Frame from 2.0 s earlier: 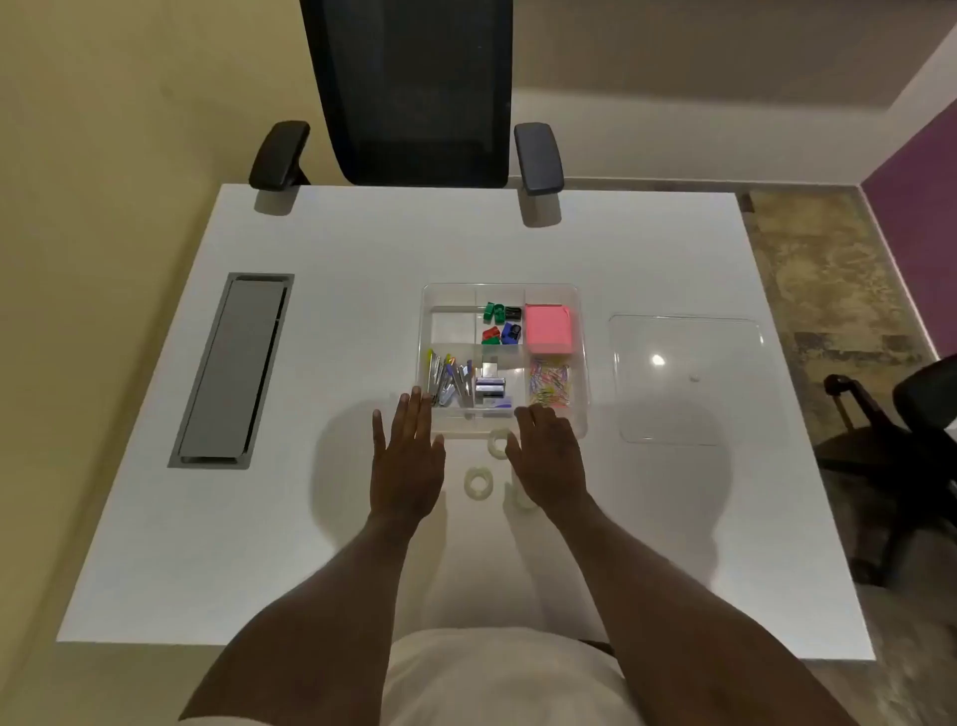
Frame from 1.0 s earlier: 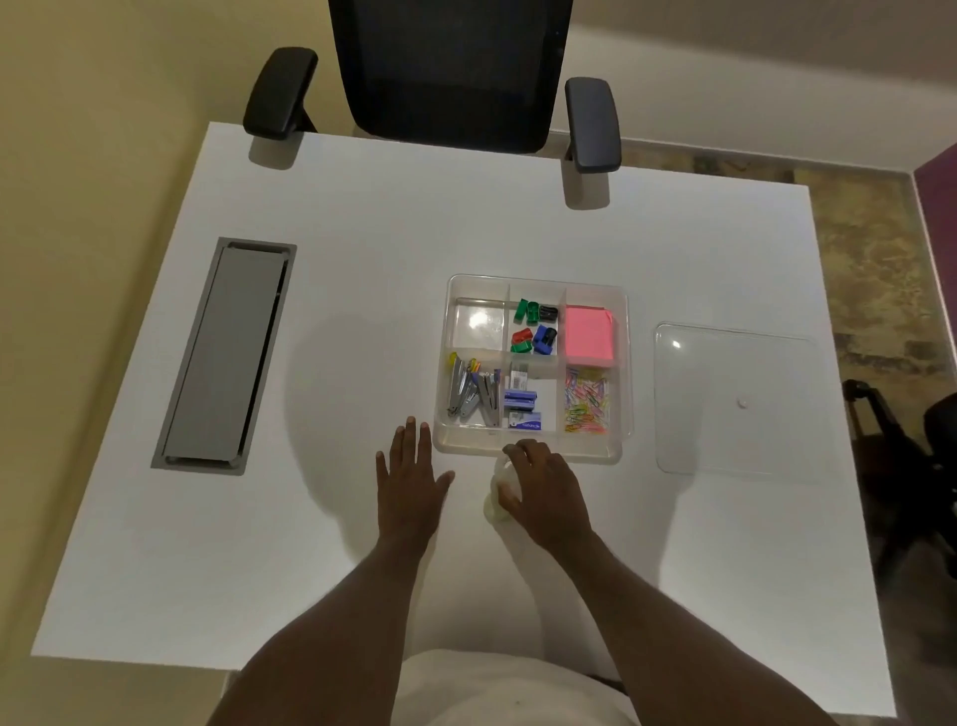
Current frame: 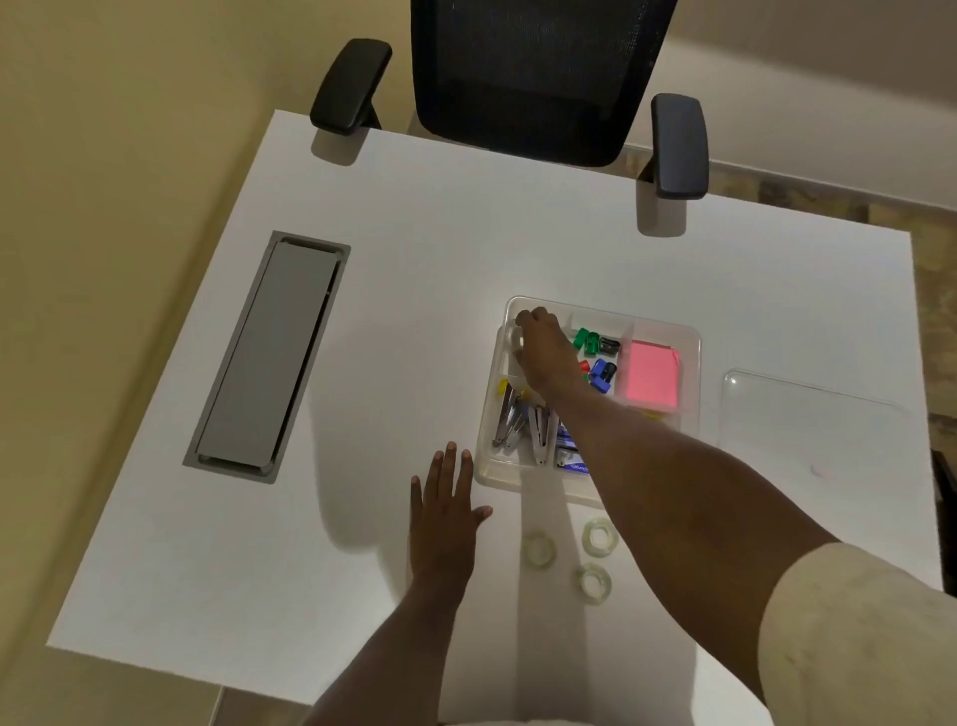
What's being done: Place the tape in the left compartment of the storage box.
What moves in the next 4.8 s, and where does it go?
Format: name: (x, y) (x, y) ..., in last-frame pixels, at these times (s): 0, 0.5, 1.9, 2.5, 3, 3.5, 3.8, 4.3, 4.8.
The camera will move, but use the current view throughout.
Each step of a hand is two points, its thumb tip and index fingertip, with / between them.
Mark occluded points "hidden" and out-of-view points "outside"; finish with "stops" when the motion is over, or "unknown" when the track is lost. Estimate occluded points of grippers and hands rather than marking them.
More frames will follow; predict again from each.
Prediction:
clear tape roll: (600, 537) (600, 537) (587, 532) (554, 359) (541, 339) stops
left hand: (488, 502)/(462, 450) (488, 503)/(461, 450) (490, 507)/(466, 452) (489, 506)/(464, 451) (490, 502)/(462, 449) (489, 504)/(464, 449) (490, 513)/(464, 452) (486, 523)/(465, 455) (486, 524)/(465, 456)
right hand: (528, 347)/(523, 326) (534, 391)/(537, 371) (568, 550)/(592, 514) (547, 380)/(561, 344) (561, 344)/(553, 331) (564, 414)/(555, 388) (553, 492)/(561, 462) (582, 607)/(600, 567) (580, 598)/(594, 561)

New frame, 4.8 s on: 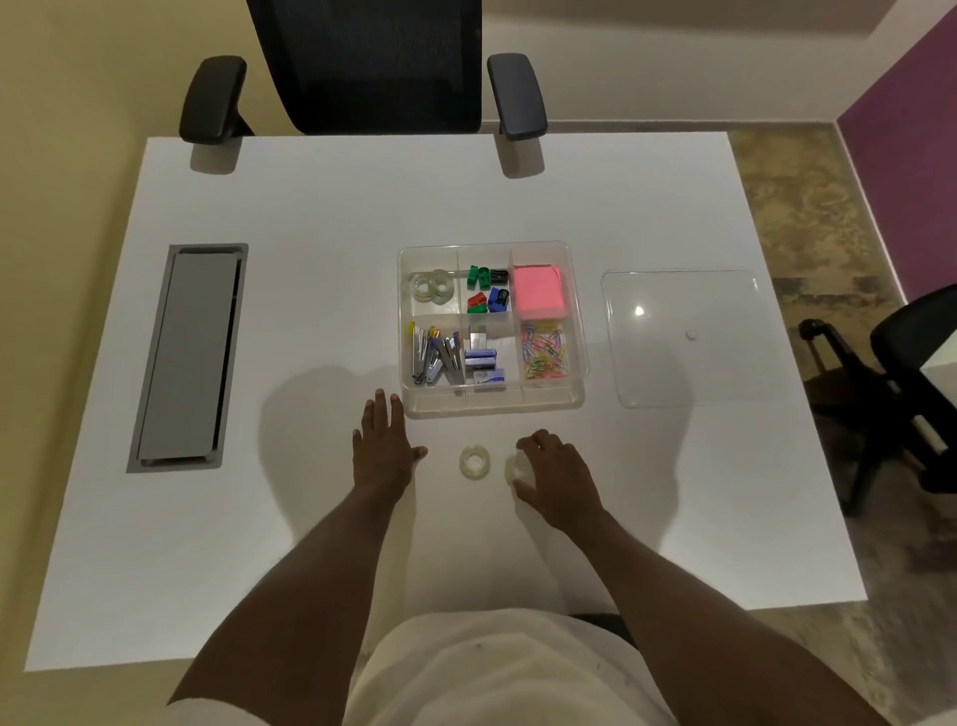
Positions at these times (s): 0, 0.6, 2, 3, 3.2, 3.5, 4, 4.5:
clear tape roll: (520, 469) (455, 315) (418, 305) stops
clear tape roll: (474, 463) (474, 463) (474, 463) (472, 461) (458, 443) (456, 353) (445, 295) (442, 306)
left hand: (423, 447)/(391, 395) (423, 445)/(390, 392) (422, 445)/(389, 392) (424, 444)/(389, 393) (421, 454)/(386, 402) (418, 428)/(382, 377) (425, 445)/(388, 394) (382, 394)/(370, 361)
right hand: (514, 483)/(521, 451) (453, 332)/(459, 300) (438, 354)/(435, 340) (468, 477)/(473, 441) (452, 467)/(460, 427) (452, 371)/(458, 331) (434, 298)/(450, 272) (441, 302)/(454, 283)

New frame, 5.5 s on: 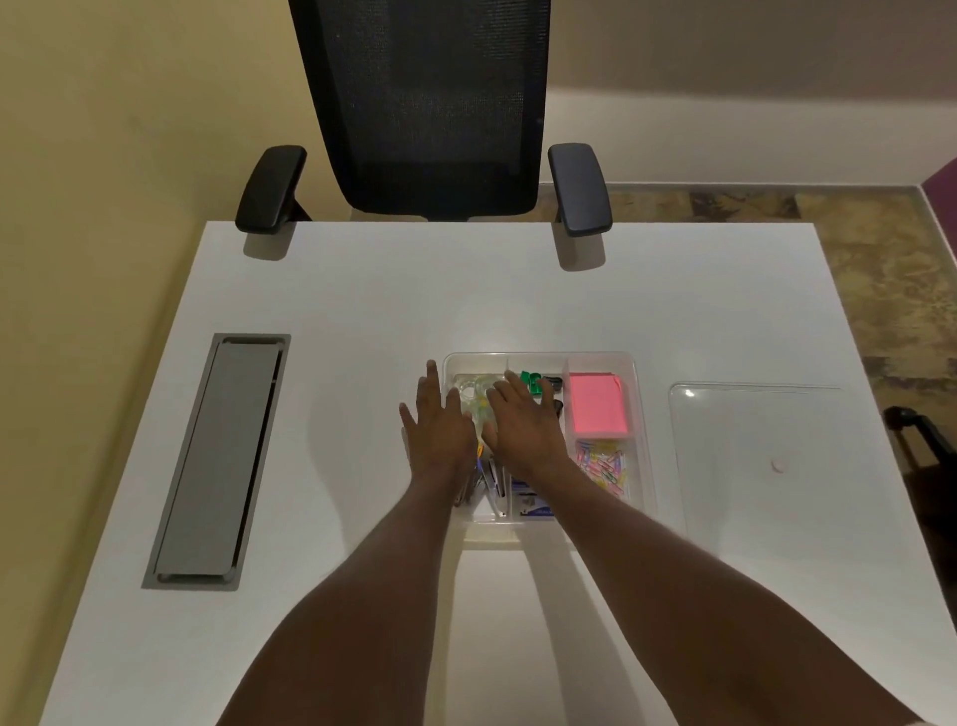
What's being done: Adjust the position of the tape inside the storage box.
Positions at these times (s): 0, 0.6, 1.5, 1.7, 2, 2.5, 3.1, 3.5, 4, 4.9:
clear tape roll: (468, 391) (472, 391) (488, 387) stops
left hand: (461, 413)/(455, 387) (470, 401)/(461, 386) (481, 399)/(470, 381) (470, 405)/(459, 389) (461, 415)/(457, 402) (465, 420)/(464, 414) (481, 420)/(471, 412) (488, 412)/(475, 394) (490, 408)/(477, 394) (516, 480)/(495, 456)
right hand: (486, 418)/(493, 393) (479, 415)/(487, 386) (477, 423)/(484, 385) (492, 411)/(493, 387) (493, 426)/(503, 423) (481, 444)/(494, 434) (495, 449)/(491, 418) (495, 447)/(489, 418) (494, 445)/(494, 413) (565, 509)/(564, 469)

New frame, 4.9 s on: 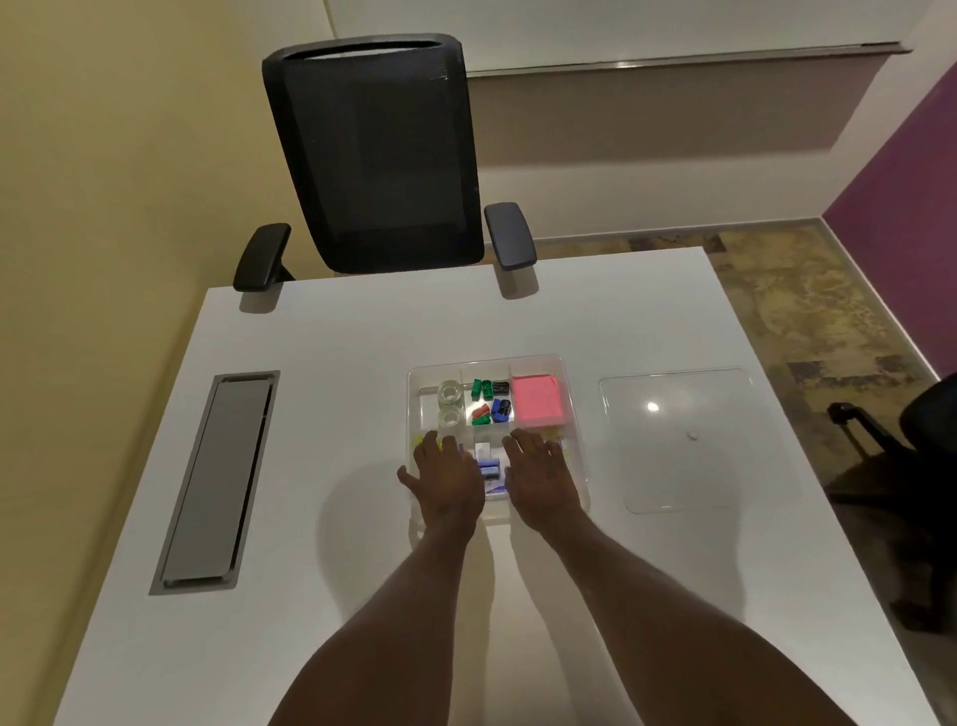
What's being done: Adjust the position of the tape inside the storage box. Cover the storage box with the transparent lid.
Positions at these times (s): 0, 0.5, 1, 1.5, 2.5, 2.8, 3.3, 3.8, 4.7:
transparent plastic lid: (691, 436) (691, 436) (691, 436) (695, 436) (681, 387) (609, 371) (519, 356) (485, 370) (491, 424)
left hand: (467, 453)/(451, 438) (582, 461)/(563, 438) (654, 441)/(636, 423) (635, 435)/(605, 422) (581, 387)/(572, 372) (497, 382)/(497, 368) (398, 382)/(404, 367) (367, 380)/(374, 382) (409, 432)/(399, 429)
right hand: (509, 474)/(507, 442) (645, 467)/(640, 445) (748, 442)/(747, 417) (762, 425)/(781, 409) (790, 378)/(779, 358) (726, 350)/(718, 335) (636, 336)/(627, 331) (609, 343)/(599, 350) (577, 407)/(584, 404)

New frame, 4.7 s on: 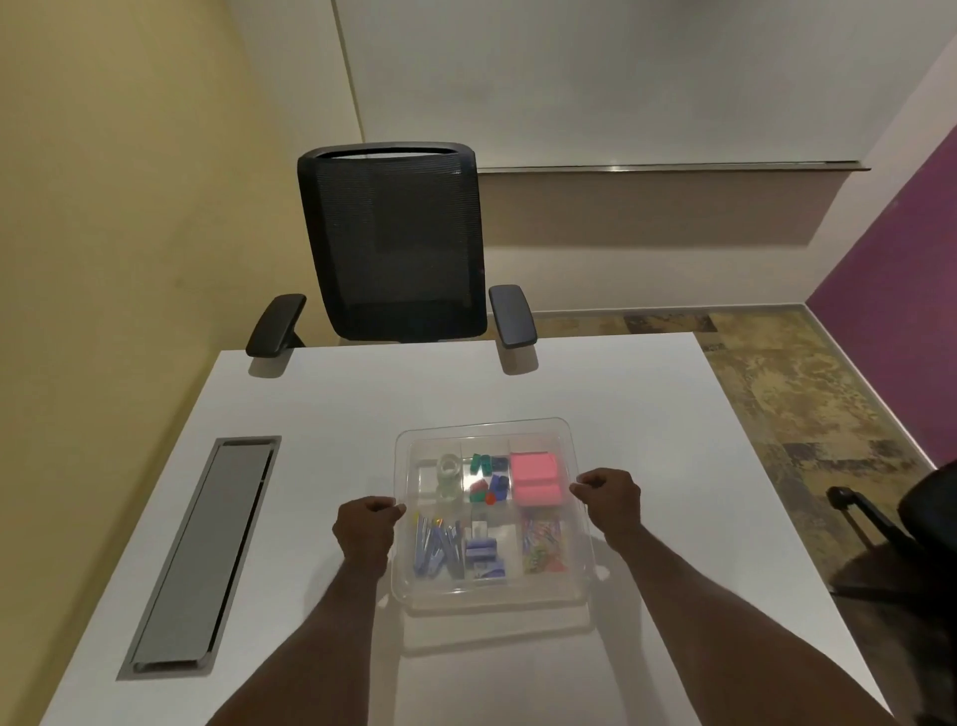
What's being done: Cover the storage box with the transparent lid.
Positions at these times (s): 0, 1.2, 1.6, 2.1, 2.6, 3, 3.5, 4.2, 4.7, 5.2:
left hand: (406, 509)/(396, 505) (411, 508)/(405, 508) (479, 465)/(462, 432) (527, 468)/(522, 425) (451, 459)/(430, 432) (443, 462)/(416, 434) (449, 521)/(428, 491) (452, 521)/(428, 489) (451, 515)/(429, 486) (497, 562)/(477, 506)
right hand: (573, 489)/(580, 487) (569, 491)/(570, 491) (547, 470)/(570, 443) (537, 474)/(546, 429) (531, 472)/(545, 432) (531, 473)/(545, 432) (532, 476)/(544, 433) (535, 509)/(550, 477) (537, 513)/(549, 484) (485, 565)/(496, 511)

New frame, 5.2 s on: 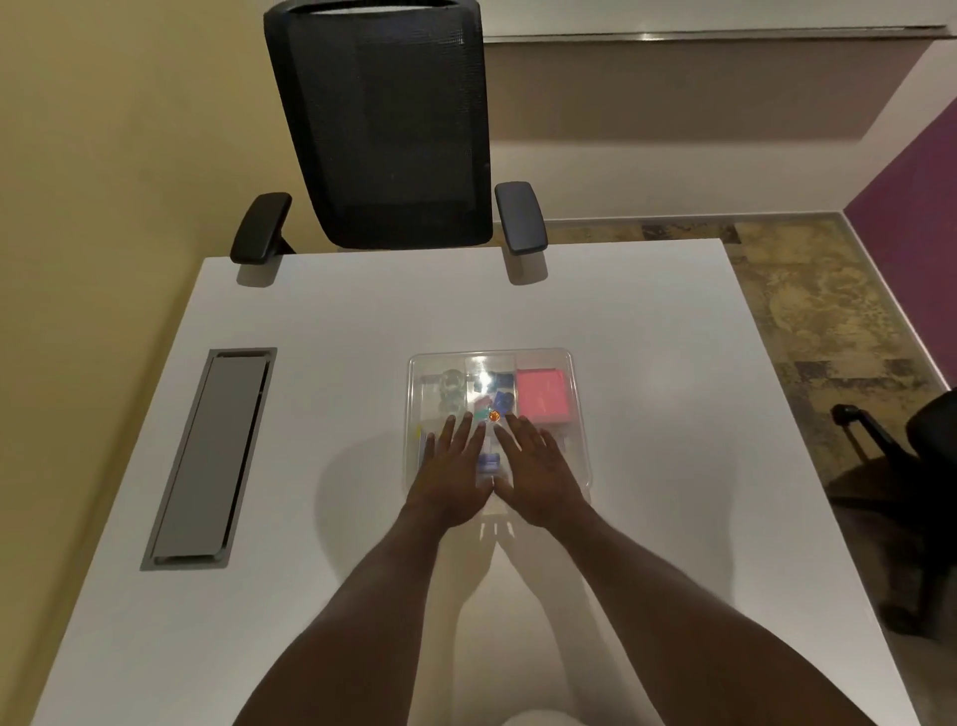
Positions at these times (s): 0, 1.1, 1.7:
clear tape roll: (452, 383) (450, 350) (450, 329)
clear tape roll: (452, 388) (450, 354) (450, 333)
clear tape roll: (450, 403) (447, 369) (449, 347)
clear tape roll: (450, 407) (447, 374) (449, 352)
transparent plastic lid: (493, 419) (488, 382) (487, 356)
clear compartment storage box with stationery: (495, 428) (490, 392) (489, 368)
left hand: (499, 473)/(480, 420) (469, 447)/(465, 401) (467, 419)/(464, 376)
right hand: (487, 477)/(499, 425) (501, 447)/(496, 414) (502, 432)/(498, 396)

